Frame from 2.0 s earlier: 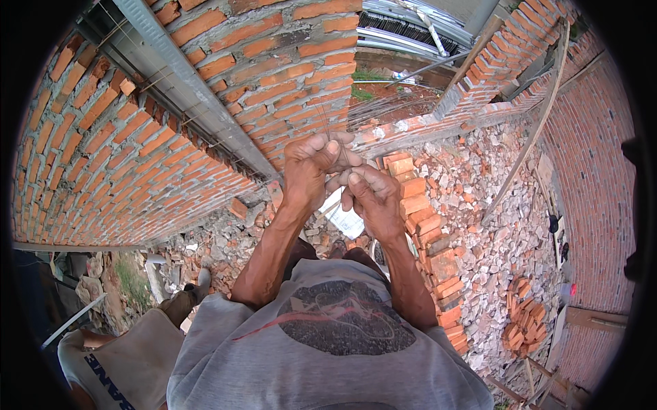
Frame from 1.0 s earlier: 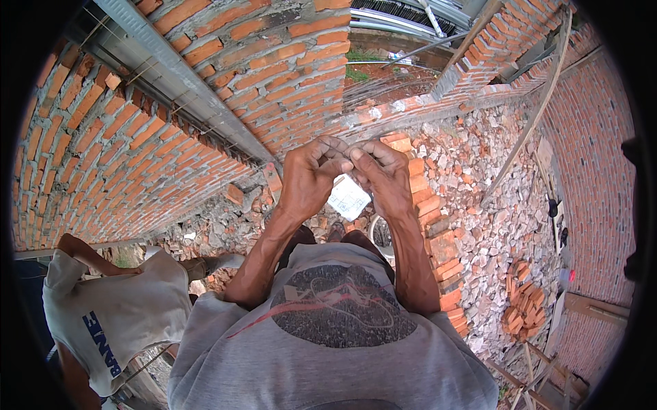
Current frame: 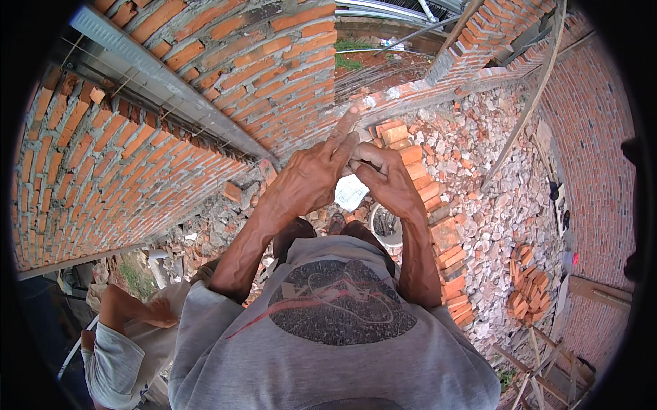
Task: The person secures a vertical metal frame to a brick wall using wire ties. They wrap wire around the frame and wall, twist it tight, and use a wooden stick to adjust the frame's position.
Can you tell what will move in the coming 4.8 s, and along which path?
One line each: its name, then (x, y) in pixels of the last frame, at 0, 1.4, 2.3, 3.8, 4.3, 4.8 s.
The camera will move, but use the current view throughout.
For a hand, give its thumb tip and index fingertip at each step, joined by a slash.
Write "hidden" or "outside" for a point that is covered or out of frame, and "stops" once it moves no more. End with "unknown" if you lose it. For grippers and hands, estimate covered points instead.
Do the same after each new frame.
thin metal tie wire: hidden (353, 178) (348, 169) (336, 177) (338, 166) (337, 175)
left hand: (330, 171)/(351, 137) (316, 187)/(329, 174) (313, 187)/(320, 176) (319, 179)/(317, 172) (325, 172)/(325, 159) (329, 170)/(318, 186)
right hand: (356, 171)/(346, 160) (380, 167)/(379, 161) (370, 175)/(368, 177) (352, 179)/(349, 176) (356, 158)/(348, 168) (345, 181)/(343, 177)

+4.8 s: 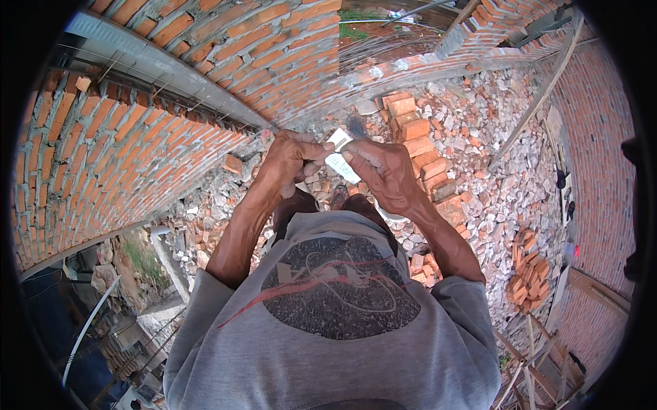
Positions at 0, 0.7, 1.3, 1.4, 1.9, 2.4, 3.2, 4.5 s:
thin metal tie wire: (339, 151) (341, 168) (341, 180) (341, 175) (328, 166) (319, 143) (347, 174) hidden
left hand: (331, 145)/(318, 162) (332, 172)/(322, 181) (332, 176)/(320, 187) (333, 175)/(322, 187) (309, 169)/(299, 179) (267, 152)/(264, 166) (292, 187)/(280, 200) (262, 161)/(251, 169)
right hand: (347, 158)/(345, 153) (355, 164)/(351, 168) (351, 177)/(355, 183) (352, 174)/(355, 179) (359, 170)/(356, 168) (364, 93)/(362, 122) (420, 109)/(431, 89) (466, 77)/(469, 81)

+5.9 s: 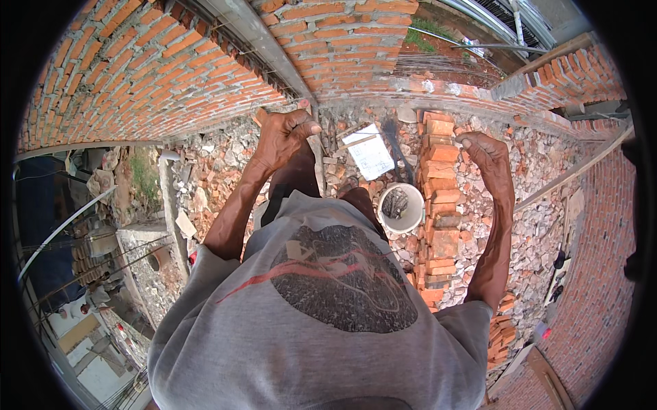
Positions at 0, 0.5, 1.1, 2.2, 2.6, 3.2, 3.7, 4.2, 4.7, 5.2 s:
left hand: (320, 128)/(307, 131) (213, 64)/(218, 70) outside outside unknown
right hand: (465, 144)/(459, 143) (569, 99)/(565, 92) unknown

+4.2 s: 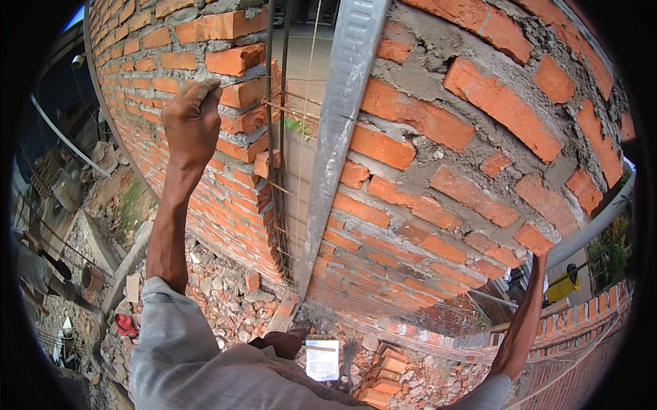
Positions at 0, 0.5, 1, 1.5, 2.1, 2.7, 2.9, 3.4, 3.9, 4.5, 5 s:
thin metal tie wire: (269, 82) hidden hidden hidden hidden hidden hidden (349, 201) (331, 163) (337, 135) (337, 163)
left hand: (216, 88)/(218, 81) (207, 98)/(206, 87) (199, 94)/(199, 86) (198, 94)/(199, 85) (185, 101)/(185, 94) (185, 119)/(191, 114) (190, 128)/(205, 116) (229, 146)/(239, 155) (266, 132)/(263, 140) (304, 119)/(302, 120) (331, 128)/(329, 123)
right hand: (546, 235)/(544, 230) (560, 222)/(562, 224) (568, 229)/(572, 236) (575, 231)/(576, 244) (580, 225)/(575, 227) (579, 236)/(571, 232) (573, 256)/(565, 247) (483, 238)/(479, 209) (394, 193)/(392, 170) (378, 161)/(388, 138) (376, 167)/(389, 151)

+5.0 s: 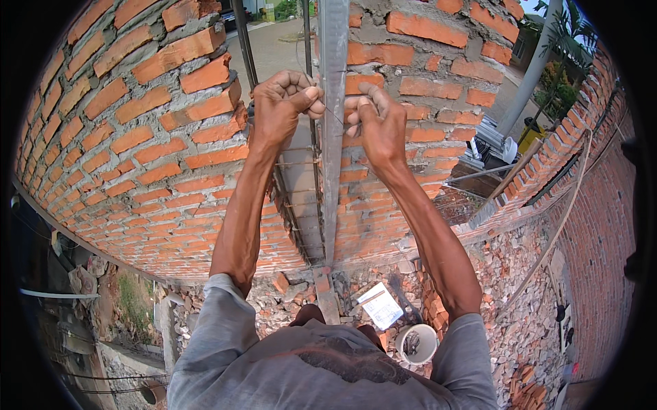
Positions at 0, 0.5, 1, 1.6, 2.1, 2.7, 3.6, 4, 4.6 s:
thin metal tie wire: (332, 111) (340, 93) (344, 97) (339, 64) (340, 71) (352, 69) (340, 72) (337, 74) (342, 91)
left hand: (316, 89)/(313, 86) (330, 87)/(327, 85) (368, 148)/(352, 150) (305, 24)/(309, 31) (302, 21)/(309, 23) (297, 35)/(303, 34) (309, 62)/(314, 63) (314, 62)/(316, 69) (315, 97)/(331, 104)
right hand: (362, 99)/(359, 87) (353, 98)/(348, 96) (367, 96)/(358, 103) (363, 71)/(354, 82) (373, 61)/(362, 73) (417, 72)/(400, 86) (364, 84)/(351, 96) (363, 87)/(352, 99) (369, 89)/(367, 108)

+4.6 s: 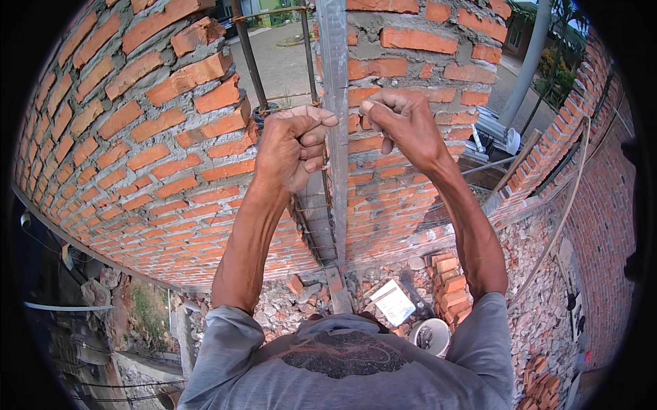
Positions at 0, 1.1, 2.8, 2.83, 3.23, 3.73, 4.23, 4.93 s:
thin metal tie wire: (344, 108) (338, 89) (329, 92) (329, 91) (334, 85) (331, 91) (337, 87) (320, 87)
left hand: (321, 115)/(335, 120) (305, 84)/(294, 95) (307, 71)/(304, 78) (309, 69)/(305, 77) (306, 70)/(302, 73) (307, 97)/(300, 117) (299, 91)/(289, 111) (300, 73)/(295, 85)
right hand: (368, 104)/(368, 120) (362, 97)/(350, 98) (354, 109)/(336, 98) (354, 108)/(336, 98) (366, 94)/(350, 82) (353, 99)/(341, 94) (360, 89)/(356, 93) (333, 90)/(333, 101)

